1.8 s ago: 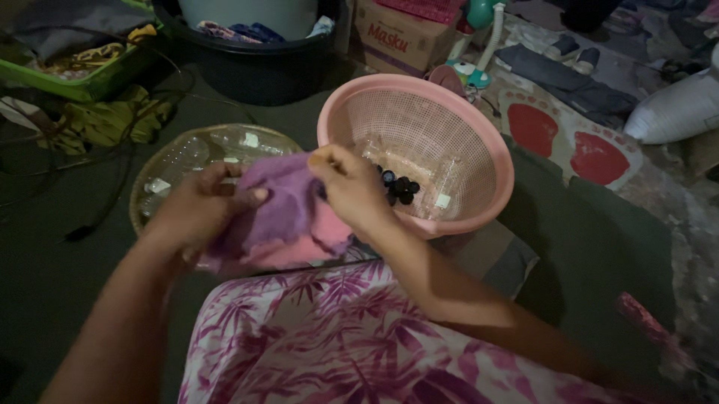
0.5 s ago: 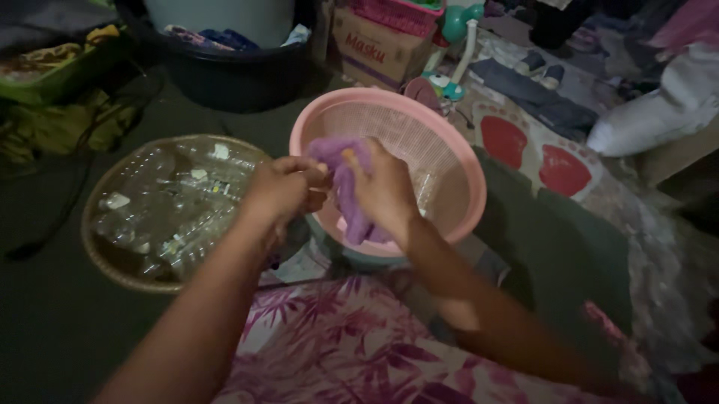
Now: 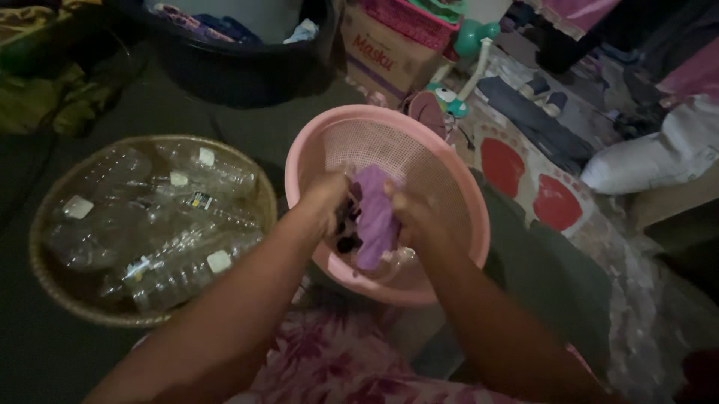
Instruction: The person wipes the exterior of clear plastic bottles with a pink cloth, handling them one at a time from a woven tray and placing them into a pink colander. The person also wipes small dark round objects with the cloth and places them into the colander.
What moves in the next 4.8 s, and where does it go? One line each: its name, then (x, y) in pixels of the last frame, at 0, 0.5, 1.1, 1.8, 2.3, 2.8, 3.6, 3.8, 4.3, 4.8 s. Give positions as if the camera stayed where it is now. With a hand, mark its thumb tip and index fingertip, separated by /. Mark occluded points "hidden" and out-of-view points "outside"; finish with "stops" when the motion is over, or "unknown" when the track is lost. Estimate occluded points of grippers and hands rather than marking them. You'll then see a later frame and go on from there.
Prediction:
purple and pink cloth: (374, 213) (362, 213) (380, 186) (319, 210) (417, 239) (252, 277) (190, 310) (205, 286) (220, 236) (231, 222)
clear plastic bottle: hidden (355, 179) (364, 154) (299, 201) (392, 225) (240, 268) (169, 317) (184, 315) (212, 323) (208, 331)
left hand: (348, 165)/(358, 182) (357, 177)/(353, 186) (376, 144)/(370, 163) (299, 143)/(336, 167) (375, 193)/(403, 202) (250, 200)/(278, 207) (138, 239)/(195, 231) (127, 244)/(177, 245) (155, 254)/(209, 257) (235, 310)/(206, 259)
right hand: (389, 182)/(380, 187) (370, 183)/(358, 195) (393, 147)/(382, 155) (327, 174)/(333, 151) (424, 203)/(408, 198) (249, 268)/(265, 225) (129, 273)/(159, 217) (165, 232)/(177, 209) (186, 209)/(192, 214) (225, 174)/(219, 187)

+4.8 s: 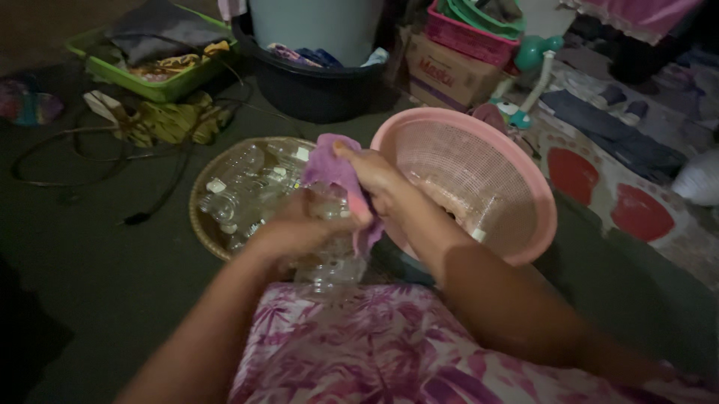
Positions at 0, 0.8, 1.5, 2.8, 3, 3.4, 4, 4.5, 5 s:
purple and pink cloth: (337, 180) (295, 221) (344, 170) (337, 186) (355, 179) (272, 240) (279, 241) (278, 178) (303, 177)
clear plastic bottle: (331, 241) (302, 233) (331, 231) (324, 215) (320, 199) (284, 191) (284, 209) (305, 232) (322, 230)
left hand: (357, 216)/(327, 197) (281, 160)/(316, 169) (304, 170)/(326, 189) (309, 159)/(310, 141) (284, 142)/(311, 144) (251, 152)/(303, 150) (342, 221)/(343, 194) (259, 163)/(315, 181) (262, 160)/(306, 171)
right hand: (338, 140)/(328, 156) (275, 191)/(303, 147) (330, 143)/(315, 158) (344, 155)/(344, 128) (370, 155)/(355, 158) (291, 278)/(273, 212) (311, 243)/(281, 228) (311, 184)/(295, 168) (312, 153)/(303, 141)

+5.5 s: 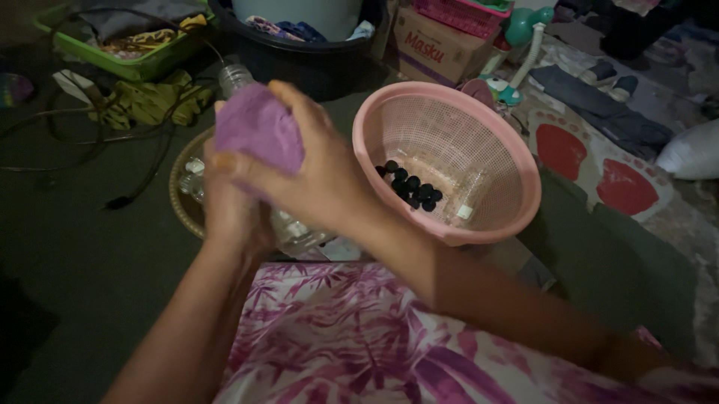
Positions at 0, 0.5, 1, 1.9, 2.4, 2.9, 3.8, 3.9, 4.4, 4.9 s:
purple and pink cloth: (258, 132) (328, 114) (296, 98) (298, 128) (291, 117) (296, 112) (256, 127) (274, 121) (237, 172) (255, 164)
clear plastic bottle: (267, 174) (316, 202) (286, 207) (295, 221) (286, 224) (292, 218) (274, 217) (275, 214) (228, 191) (221, 188)
left hand: (218, 115)/(262, 122) (262, 128)/(316, 156) (266, 174)/(321, 171) (317, 191)/(275, 162) (268, 172)/(307, 157) (303, 162)/(280, 147) (228, 130)/(280, 140) (231, 123)/(288, 143) (209, 136)/(237, 131) (174, 117)/(233, 117)
right hand: (221, 165)/(277, 70) (287, 101)/(285, 107) (272, 90)/(260, 93) (264, 123)/(273, 102) (257, 112)/(248, 102) (296, 67)/(275, 108) (240, 126)/(248, 104) (262, 100)/(258, 99) (222, 216)/(229, 130) (243, 155)/(243, 132)

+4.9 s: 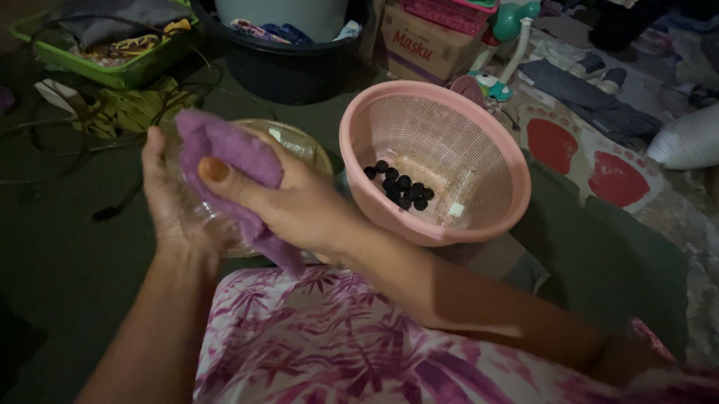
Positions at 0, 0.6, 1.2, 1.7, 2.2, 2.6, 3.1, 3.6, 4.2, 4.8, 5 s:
purple and pink cloth: (234, 174) (289, 236) (308, 186) (315, 180) (386, 139) (468, 163) (486, 192) (469, 211) (473, 145) (432, 148) (430, 144)
clear plastic bottle: (208, 196) (216, 190) (263, 169) (251, 168) stops
clear plastic bottle: (461, 195) (461, 195) (461, 195) (461, 195) (461, 195) (462, 192) (463, 189) (464, 178) (434, 132) (379, 138) (366, 141)
left hand: (148, 129)/(213, 125) (170, 138)/(210, 141) (253, 161)/(259, 176) (267, 160)/(273, 166) (352, 110)/(367, 117) (428, 138)/(432, 152) (460, 162)/(465, 180) (460, 152)/(476, 172) (402, 106)/(429, 133) (369, 112)/(389, 120) (339, 123)/(359, 117)
right hand: (218, 167)/(221, 141) (254, 184)/(243, 189) (287, 175)/(296, 152) (296, 162)/(305, 145) (369, 109)/(385, 100) (457, 128)/(471, 123) (486, 159)/(481, 161) (471, 177)/(462, 183) (480, 136)/(476, 127) (442, 109)/(417, 105) (447, 87)/(419, 93)

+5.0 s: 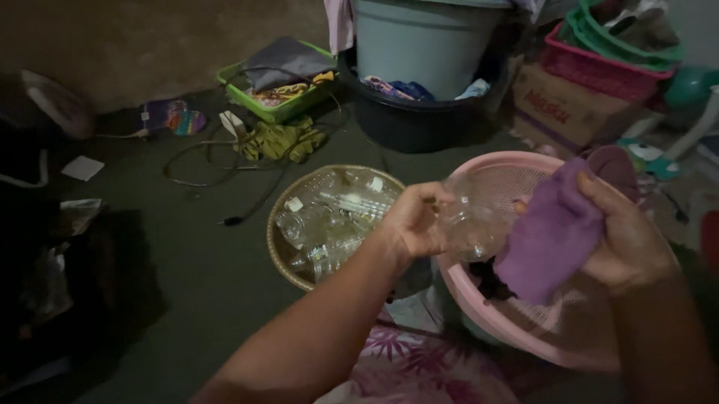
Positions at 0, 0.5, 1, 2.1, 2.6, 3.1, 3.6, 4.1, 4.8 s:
purple and pink cloth: (550, 233) (412, 215) (384, 229) (381, 237) (387, 220) (414, 223) (401, 205) (404, 196) (387, 202)
clear plastic bottle: (474, 219) (392, 223) (368, 223) (344, 240) (379, 278) (388, 279) (375, 278) (377, 276) (367, 262)
left hand: (449, 194)/(473, 189) (360, 168)/(395, 176) (339, 178)/(374, 184) (315, 194)/(336, 204) (350, 208)/(351, 209) (389, 222)/(391, 234) (386, 255)/(403, 256) (371, 249)/(407, 245) (341, 190)/(370, 199)
right hand: (585, 177)/(548, 176) (391, 174)/(400, 160) (356, 212)/(390, 177) (356, 200)/(365, 187) (351, 178)/(351, 173) (389, 185)/(380, 182) (375, 177)/(366, 171) (381, 168)/(366, 158) (371, 161)/(381, 150)

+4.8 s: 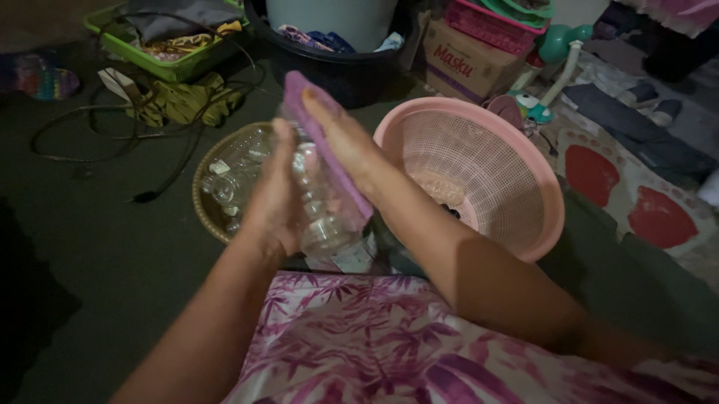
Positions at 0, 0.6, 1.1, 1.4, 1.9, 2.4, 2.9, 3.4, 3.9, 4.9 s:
purple and pink cloth: (322, 140) (311, 156) (284, 155) (295, 166) (329, 133) (326, 112) (292, 146) (282, 140) (330, 130) (270, 173)
clear plastic bottle: (315, 191) (307, 199) (296, 195) (282, 183) (326, 193) (323, 194) (292, 185) (292, 196) (312, 209) (260, 194)
left hand: (278, 123)/(304, 139) (257, 139)/(305, 155) (252, 144)/(291, 151) (240, 136)/(269, 142) (273, 139)/(320, 157) (356, 157)/(282, 137) (242, 116)/(281, 123) (263, 126)/(312, 140) (326, 155)/(307, 162) (272, 126)/(300, 128)
right hand: (303, 96)/(309, 90) (281, 125)/(287, 117) (258, 156)/(271, 113) (269, 159)/(289, 125) (288, 101)/(284, 94) (311, 72)/(321, 73) (272, 132)/(295, 105) (254, 140)/(273, 89) (312, 100)/(321, 93) (261, 197)/(241, 126)

